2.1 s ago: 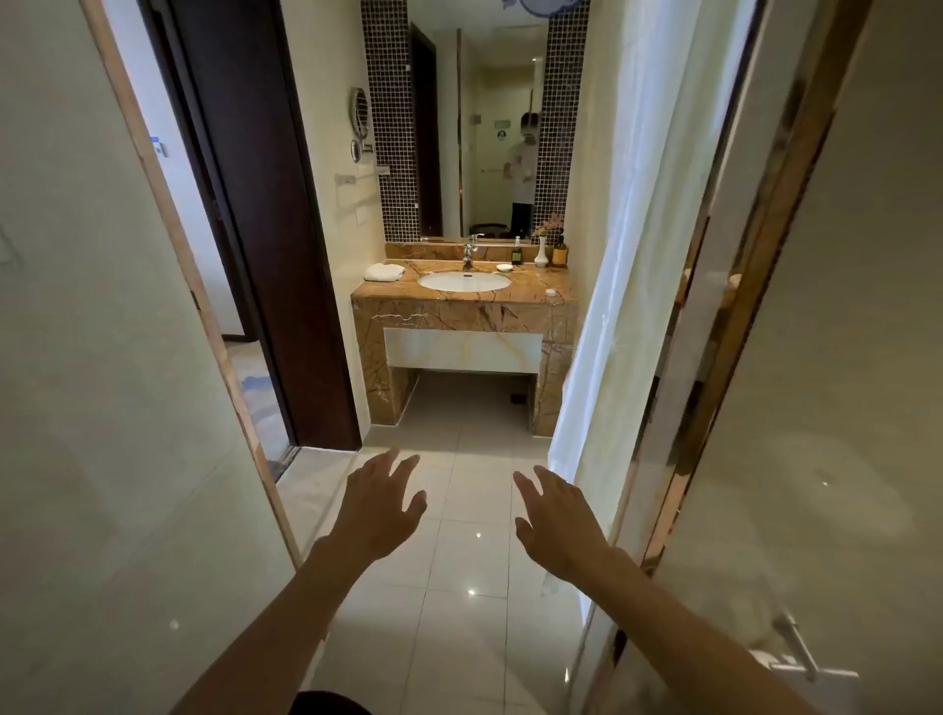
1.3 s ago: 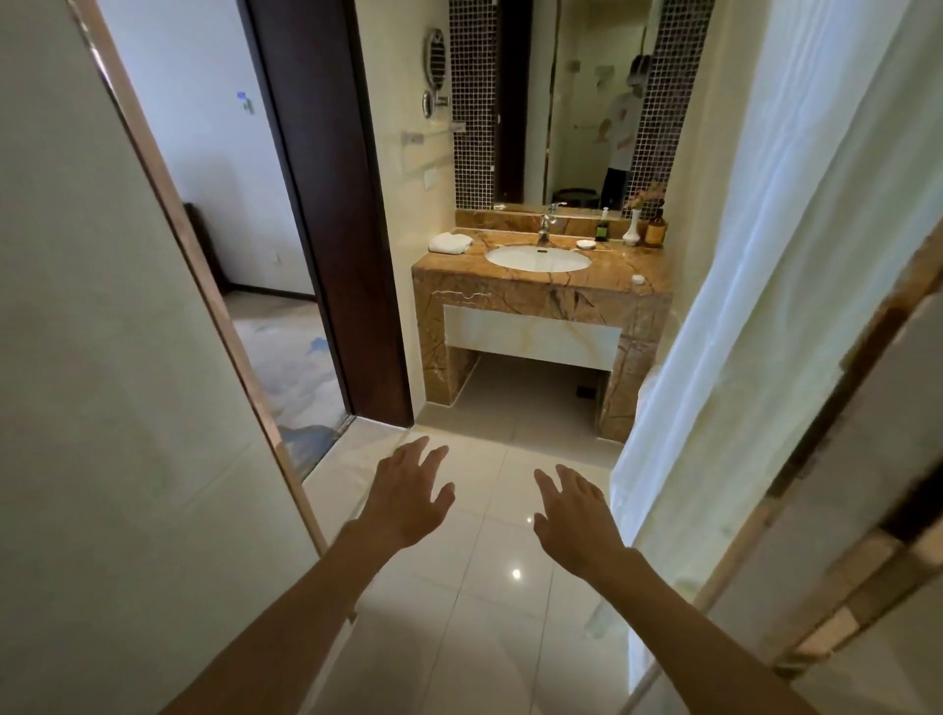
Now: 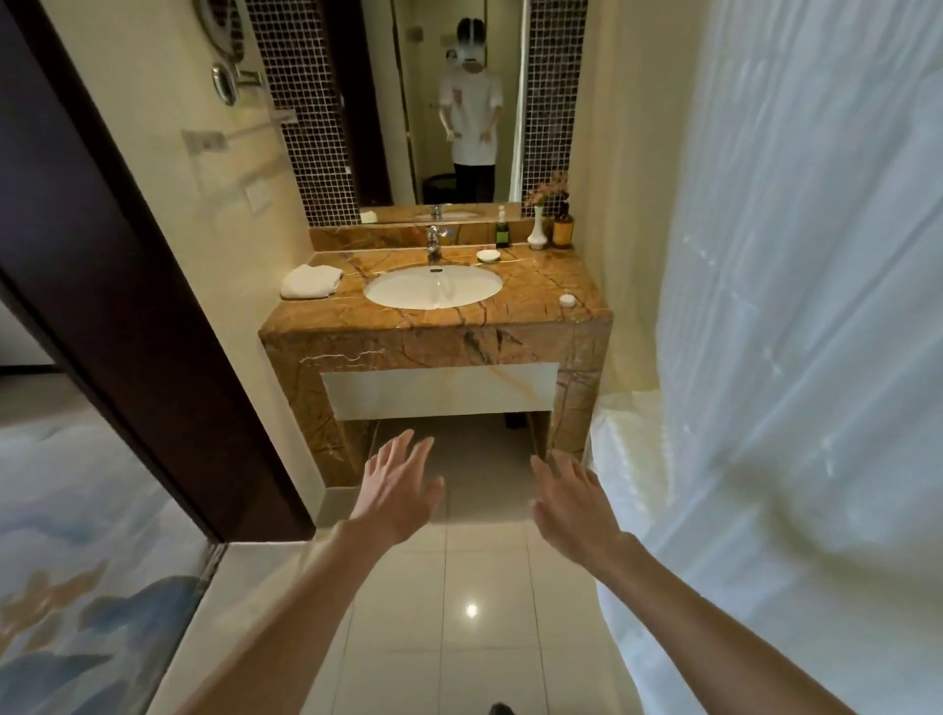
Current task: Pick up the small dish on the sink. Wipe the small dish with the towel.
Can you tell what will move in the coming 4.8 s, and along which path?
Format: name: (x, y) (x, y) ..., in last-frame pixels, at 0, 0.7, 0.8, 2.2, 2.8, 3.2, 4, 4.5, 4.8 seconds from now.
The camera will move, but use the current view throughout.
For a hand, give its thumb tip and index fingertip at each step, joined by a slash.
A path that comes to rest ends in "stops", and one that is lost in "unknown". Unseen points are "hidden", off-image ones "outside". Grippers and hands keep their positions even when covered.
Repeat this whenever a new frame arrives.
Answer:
small white dish: (488, 255) (488, 255) (488, 255) (488, 255) (488, 255) (488, 255) (489, 256) (481, 258) (464, 259)
left hand: (439, 472)/(428, 430) (464, 318)/(455, 293) (469, 302)/(459, 281) (474, 230)/(465, 219) (476, 241)/(470, 239) (477, 257)/(476, 259) (483, 261)/(489, 261) (476, 264)/(481, 262) (464, 273)/(464, 265)
right hand: (537, 493)/(535, 453) (519, 336)/(517, 317) (518, 325)/(517, 306) (505, 243)/(502, 239) (502, 246)/(501, 241) (498, 247)/(495, 245) (495, 250)/(494, 256) (487, 252)/(487, 257) (468, 254)/(470, 251)

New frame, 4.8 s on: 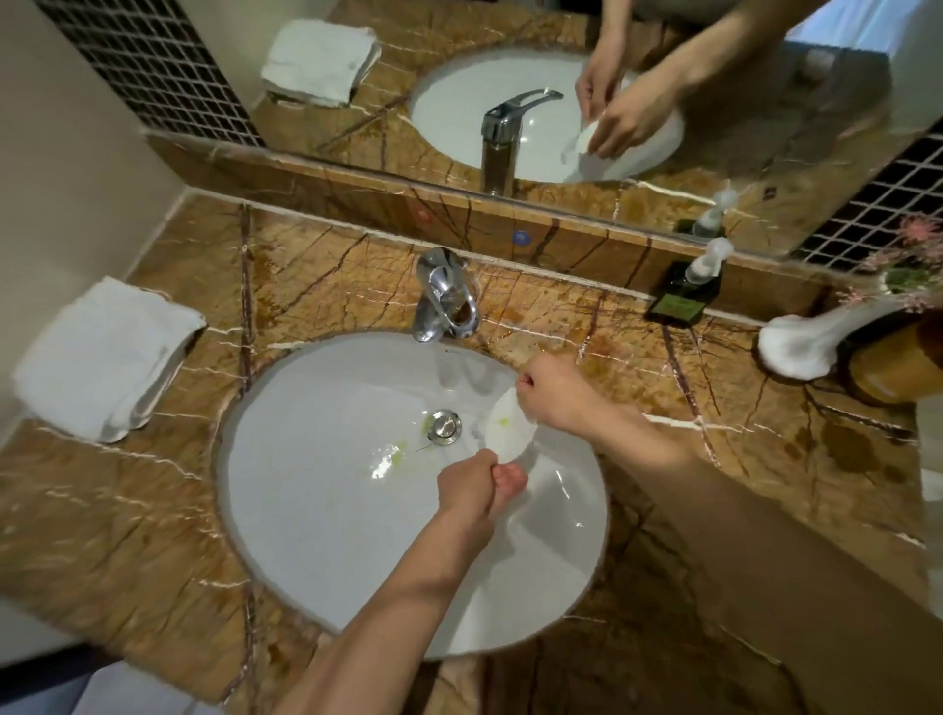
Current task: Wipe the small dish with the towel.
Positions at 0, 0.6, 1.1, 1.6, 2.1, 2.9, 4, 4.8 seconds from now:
small white dish: (508, 426) (455, 456) (434, 461) (290, 479) (140, 462) (75, 420) (53, 414) (59, 408)
white towel: (106, 358) (106, 358) (106, 358) (106, 358) (106, 358) (142, 345) (134, 352) (148, 355)
left hand: (494, 471)/(494, 470) (450, 506)/(453, 504) (398, 475)/(414, 474) (272, 507)/(264, 482) (103, 459)/(99, 451) (51, 429)/(49, 419) (55, 414)/(40, 400) (50, 396)/(36, 398)
right hand: (535, 384)/(536, 404) (468, 408)/(467, 429) (478, 437)/(470, 436) (325, 466)/(323, 448) (157, 429)/(149, 419) (113, 330)/(144, 310) (46, 405)/(32, 386) (73, 376)/(56, 382)

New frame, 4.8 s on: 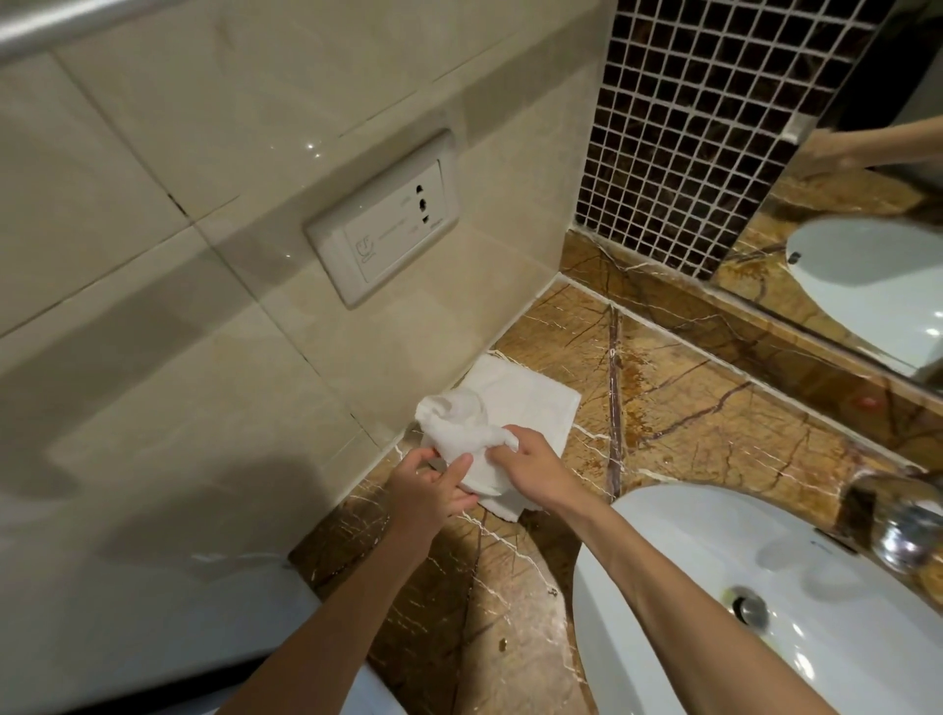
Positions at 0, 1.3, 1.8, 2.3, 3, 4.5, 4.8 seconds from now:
left hand: (470, 461)/(453, 456) (476, 452)/(476, 452) (469, 464)/(474, 472) (467, 466)/(465, 480) (455, 461)/(460, 472) (471, 460)/(478, 453) (461, 465)/(468, 462)
right hand: (490, 448)/(482, 451) (491, 446)/(490, 439) (496, 446)/(492, 439) (499, 439)/(498, 437) (496, 447)/(493, 446) (497, 456)/(474, 444) (529, 455)/(506, 461)

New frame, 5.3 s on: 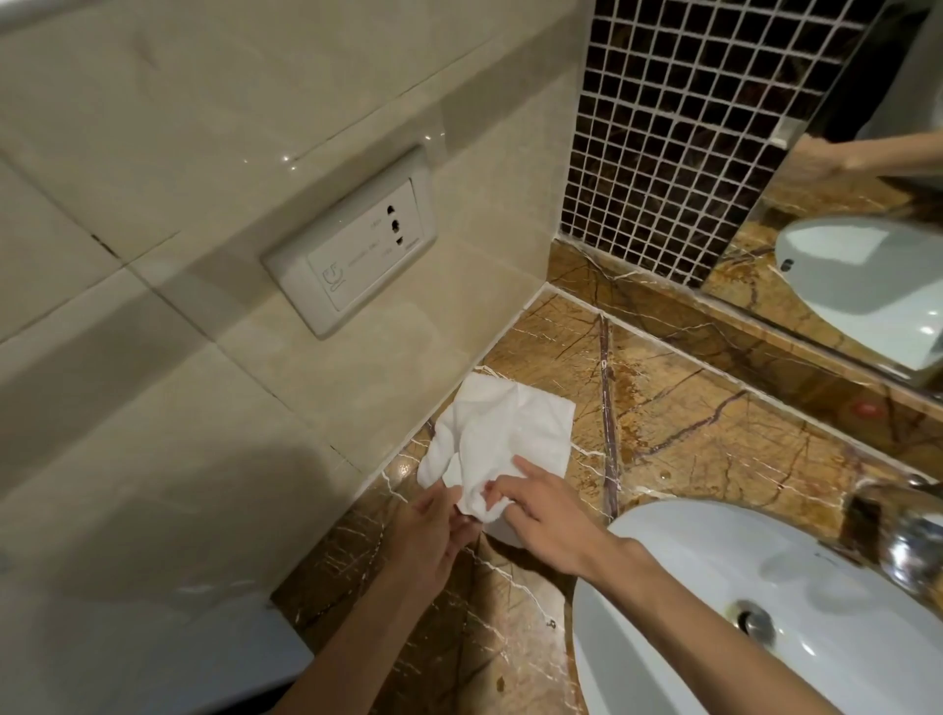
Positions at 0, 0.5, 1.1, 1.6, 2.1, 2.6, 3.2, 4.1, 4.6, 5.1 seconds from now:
white towel: (497, 438) (497, 439) (518, 448) (512, 421) (512, 421) (501, 428) (502, 448) (504, 429) stops
left hand: (462, 492)/(471, 487) (453, 488)/(467, 478) (434, 472)/(437, 466) (449, 473)/(455, 468) (457, 470)/(469, 471) (428, 468)/(439, 463) (440, 461)/(439, 459) (455, 468)/(466, 467) (437, 462)/(447, 454) (449, 463)/(455, 459)
right hand: (502, 500)/(482, 507) (498, 505)/(484, 519) (595, 439)/(598, 415) (478, 495)/(484, 501) (490, 449)/(482, 451) (490, 480)/(518, 412) (535, 429)/(540, 413) (491, 445)/(490, 447) (488, 478)/(484, 484) (484, 474)/(482, 480)

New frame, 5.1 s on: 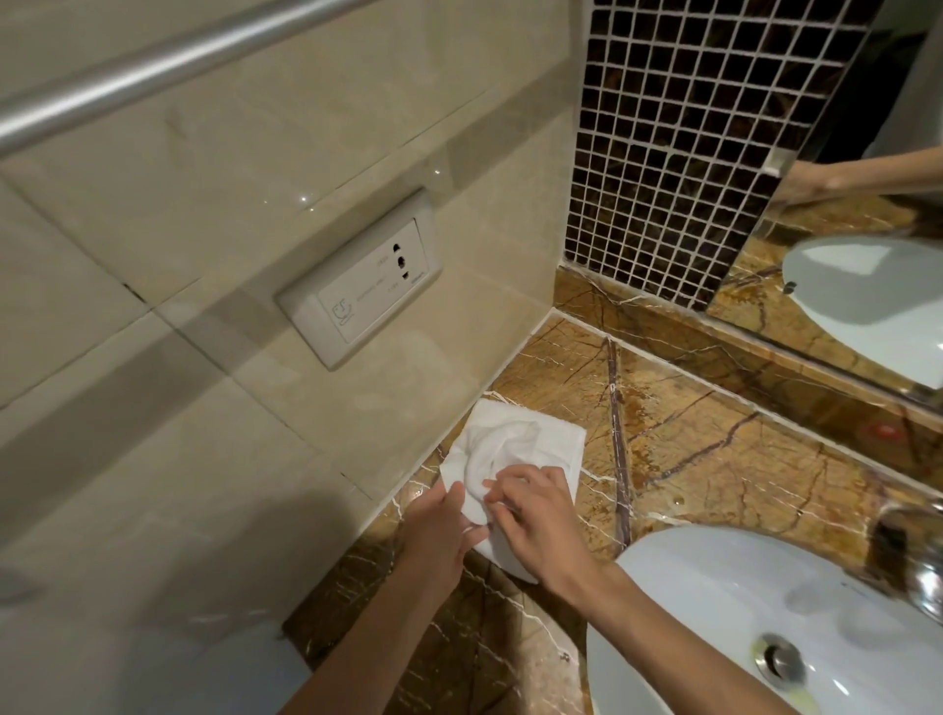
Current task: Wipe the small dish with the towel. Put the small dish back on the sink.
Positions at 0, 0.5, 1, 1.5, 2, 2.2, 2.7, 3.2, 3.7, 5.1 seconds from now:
small white dish: (471, 503) (481, 495) (481, 495) (475, 489) (491, 482) (507, 489) (505, 496) (655, 544) outside outside
left hand: (458, 489)/(464, 485) (480, 485)/(486, 500) (462, 484)/(456, 477) (473, 483)/(458, 506) (479, 502)/(472, 533) (489, 501)/(498, 526) (486, 527)/(478, 477) (618, 546)/(633, 522) outside outside
right hand: (493, 500)/(490, 506) (503, 480)/(482, 470) (503, 498)/(480, 489) (510, 478)/(484, 467) (533, 454)/(513, 444) (529, 451)/(517, 452) (539, 515)/(533, 506) (666, 592)/(681, 582) outside outside

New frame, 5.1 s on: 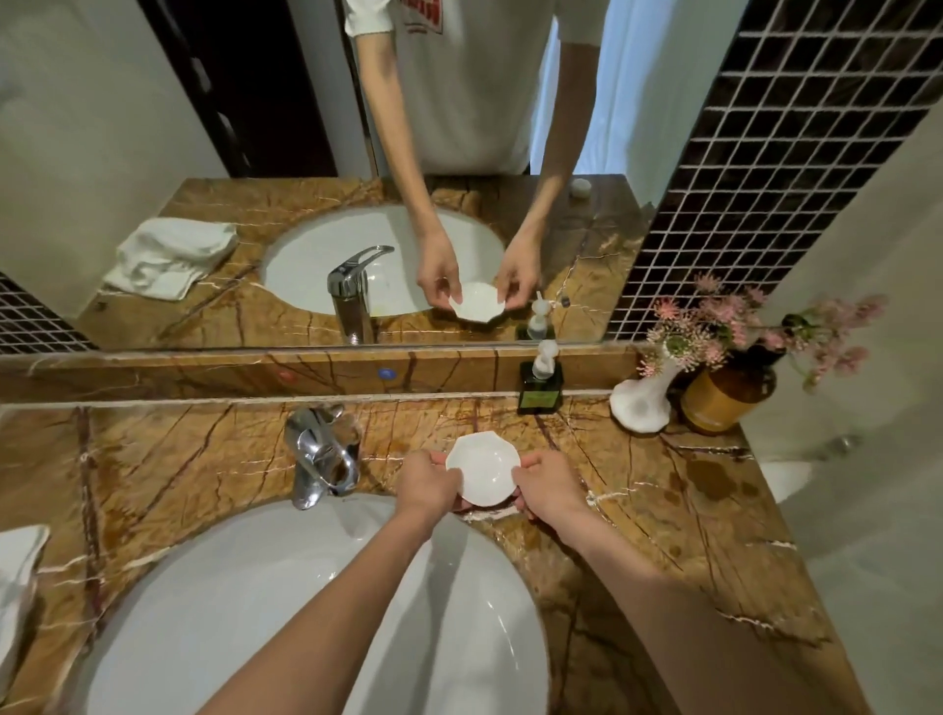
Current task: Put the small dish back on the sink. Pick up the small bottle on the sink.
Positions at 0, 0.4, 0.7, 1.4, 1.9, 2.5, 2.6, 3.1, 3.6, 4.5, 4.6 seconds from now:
small white dish: (483, 469) (478, 456) stops
left hand: (454, 482)/(455, 470) (444, 465)/(456, 463) (443, 456)/(456, 457) (443, 446)/(447, 442) (473, 589)/(464, 528) outside outside outside outside outside outside
right hand: (520, 470)/(513, 469) (513, 461)/(506, 462) (513, 455)/(510, 454) (514, 454)/(516, 463) (490, 587)/(493, 525) outside outside outside outside outside outside

